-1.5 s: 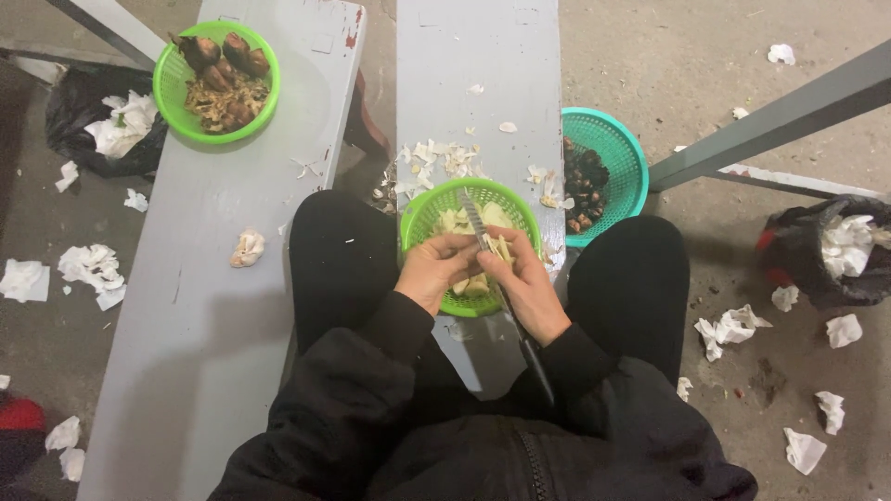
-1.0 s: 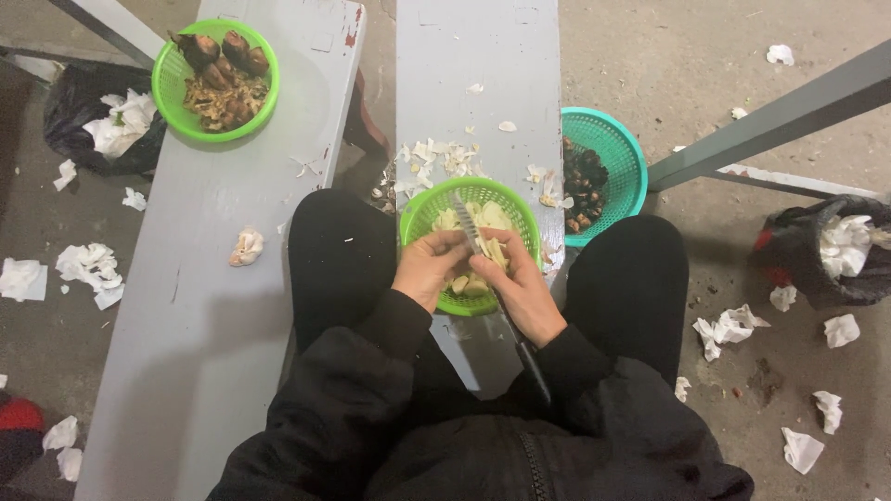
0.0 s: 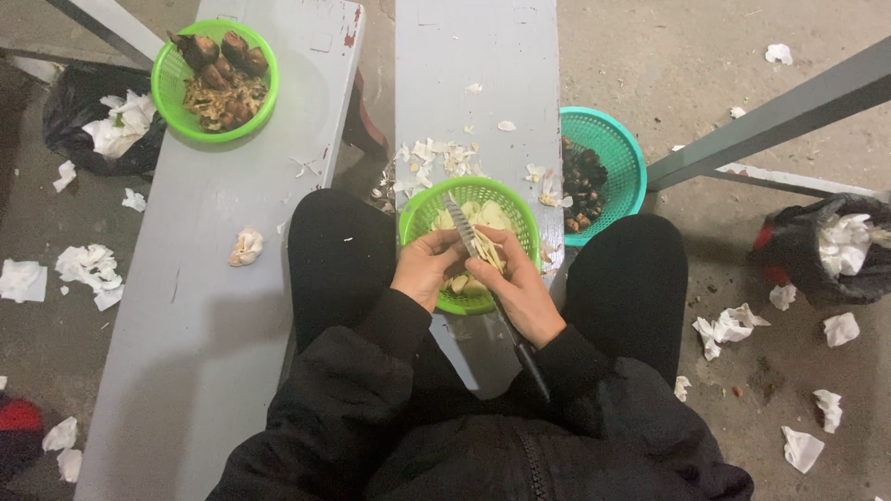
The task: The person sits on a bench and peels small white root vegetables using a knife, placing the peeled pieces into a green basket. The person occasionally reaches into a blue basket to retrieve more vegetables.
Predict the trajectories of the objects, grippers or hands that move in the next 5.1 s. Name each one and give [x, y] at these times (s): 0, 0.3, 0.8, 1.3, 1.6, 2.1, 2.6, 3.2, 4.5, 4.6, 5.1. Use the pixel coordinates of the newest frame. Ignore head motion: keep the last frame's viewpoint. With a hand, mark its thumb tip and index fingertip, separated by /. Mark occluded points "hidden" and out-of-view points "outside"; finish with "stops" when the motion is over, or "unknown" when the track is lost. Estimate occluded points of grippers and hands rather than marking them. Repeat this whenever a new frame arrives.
knife with black handle: [496, 296] [493, 298] [494, 298] [496, 301] [503, 301] [507, 308] [502, 312] [505, 321] [505, 303] [512, 309] [513, 314]
pale peeled vegetable piece: hidden hidden hidden hidden hidden hidden [449, 218] [464, 233] [478, 230] stops
left hand: [470, 242]/[468, 235] [469, 238]/[467, 232] [468, 239]/[466, 232] [472, 250]/[469, 237] [462, 232]/[453, 213] [442, 262]/[443, 259] [446, 221]/[441, 210] [466, 236]/[464, 221] [477, 236]/[482, 227] [474, 235]/[478, 224] [469, 235]/[466, 221]
right hand: [470, 260]/[474, 223] [462, 264]/[472, 219] [465, 260]/[470, 219] [471, 258]/[473, 232] [471, 260]/[485, 222] [473, 251]/[488, 209] [462, 253]/[475, 219] [466, 266]/[475, 229] [485, 253]/[481, 214] [484, 255]/[481, 214] [474, 253]/[476, 219]

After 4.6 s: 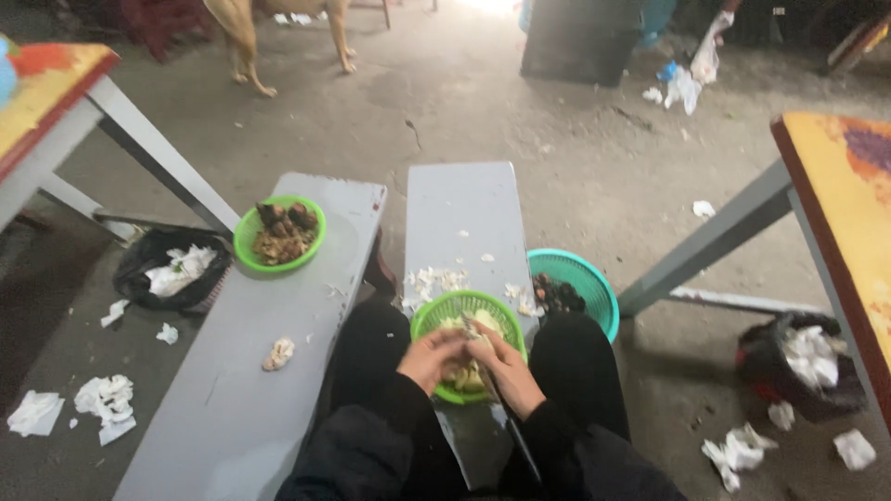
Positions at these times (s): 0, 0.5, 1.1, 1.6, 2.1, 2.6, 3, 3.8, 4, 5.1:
knife with black handle: [498, 394] [498, 395] [493, 383] [493, 394] [482, 385] [487, 380] [480, 384] [488, 381] [482, 382] [482, 378]
pale peeled vegetable piece: [468, 337] [465, 336] [468, 340] [469, 344] [454, 339] [457, 332] [450, 338] [465, 340] [453, 337] [459, 341]
left hand: [466, 340]/[469, 331] [462, 339]/[460, 330] [464, 347]/[467, 340] [469, 351]/[468, 342] [457, 337]/[454, 332] [459, 332]/[458, 324] [453, 336]/[449, 323] [463, 343]/[463, 334] stops
right hand: [471, 344]/[470, 318] [464, 342]/[465, 321] [471, 335]/[468, 317] [459, 342]/[466, 330] [460, 347]/[461, 324] [468, 346]/[473, 327] [447, 342]/[462, 320] [457, 342]/[468, 321] [453, 345]/[464, 321] [461, 341]/[464, 327]

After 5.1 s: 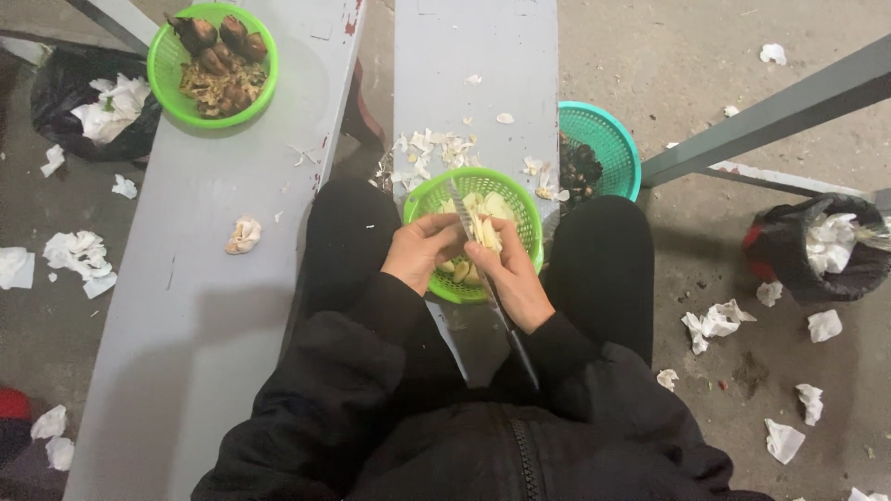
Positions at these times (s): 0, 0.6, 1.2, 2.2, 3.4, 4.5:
right hand: [467, 241]/[471, 217] [469, 241]/[471, 220] [470, 244]/[475, 222] [467, 243]/[475, 215] [459, 249]/[470, 220] [464, 241]/[506, 198]

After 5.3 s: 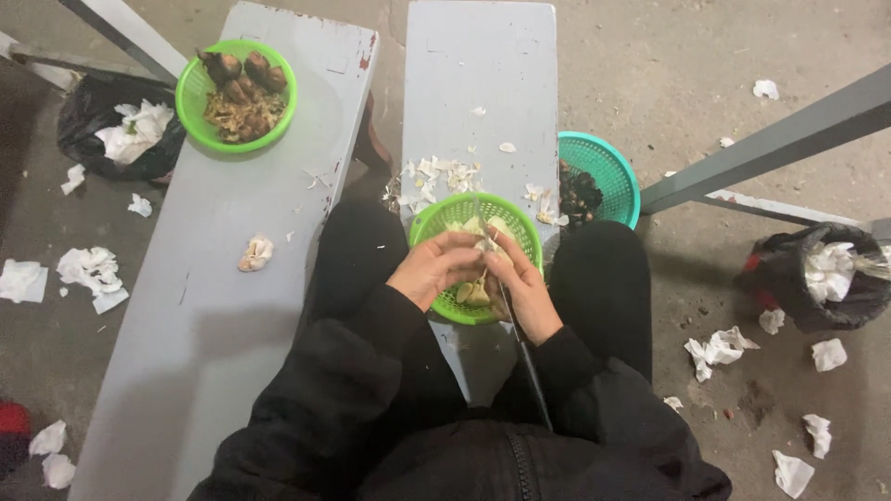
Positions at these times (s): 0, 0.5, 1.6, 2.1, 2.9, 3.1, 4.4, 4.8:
pale peeled vegetable piece: [483, 245] [482, 243] [475, 240] [477, 241] [479, 244] [465, 240] [473, 241] [459, 241]
left hand: [481, 255]/[478, 241] [478, 249]/[478, 239] [481, 246]/[476, 231] [481, 245]/[476, 231] [477, 250]/[476, 234] [471, 242]/[467, 225] [478, 248]/[472, 231] [465, 242]/[464, 226]
right hand: [492, 257]/[487, 229] [488, 258]/[486, 231] [479, 265]/[485, 235] [486, 257]/[484, 232] [478, 258]/[486, 230] [472, 264]/[480, 234] [480, 259]/[488, 221] [466, 267]/[480, 228]

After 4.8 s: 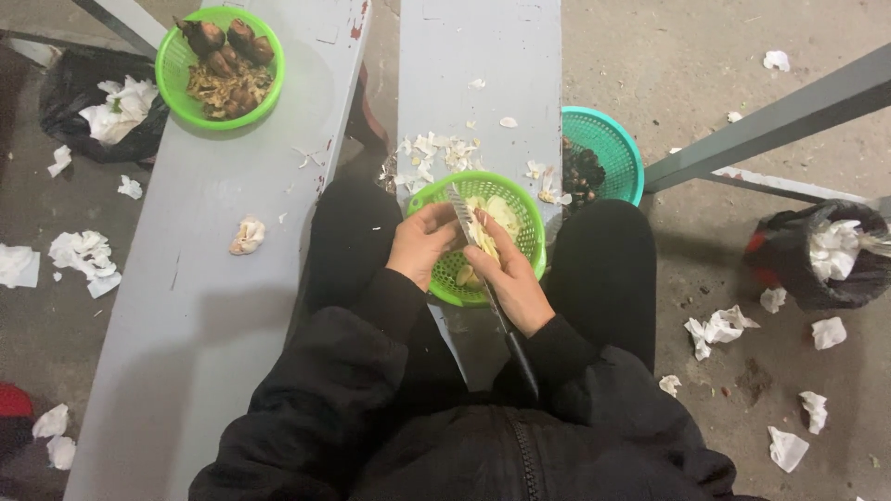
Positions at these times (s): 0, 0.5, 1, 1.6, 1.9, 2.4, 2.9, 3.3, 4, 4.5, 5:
knife with black handle: [491, 289] [495, 289] [492, 289] [490, 287] [501, 289] [495, 286] [491, 284] [490, 286] [498, 286] [520, 292] [534, 291]
pale peeled vegetable piece: [458, 221] [465, 222] [461, 222] [460, 222] [477, 229] [472, 227] [465, 227] [465, 224] [476, 230] hidden hidden
left hand: [465, 223]/[463, 205] [472, 224]/[470, 209] [472, 226]/[465, 209] [467, 224]/[461, 211] [484, 235]/[480, 217] [476, 231]/[474, 214] [471, 228]/[469, 216] [471, 227]/[467, 214] [480, 242]/[477, 222] [468, 271]/[468, 257] [473, 260]/[482, 246]
right hand: [466, 249]/[480, 208] [470, 247]/[481, 212] [466, 249]/[478, 214] [470, 246]/[476, 212] [479, 242]/[485, 219] [471, 240]/[476, 216] [472, 244]/[474, 221] [473, 246]/[477, 208] [477, 241]/[481, 218] [498, 237]/[506, 204] [521, 231]/[516, 199]

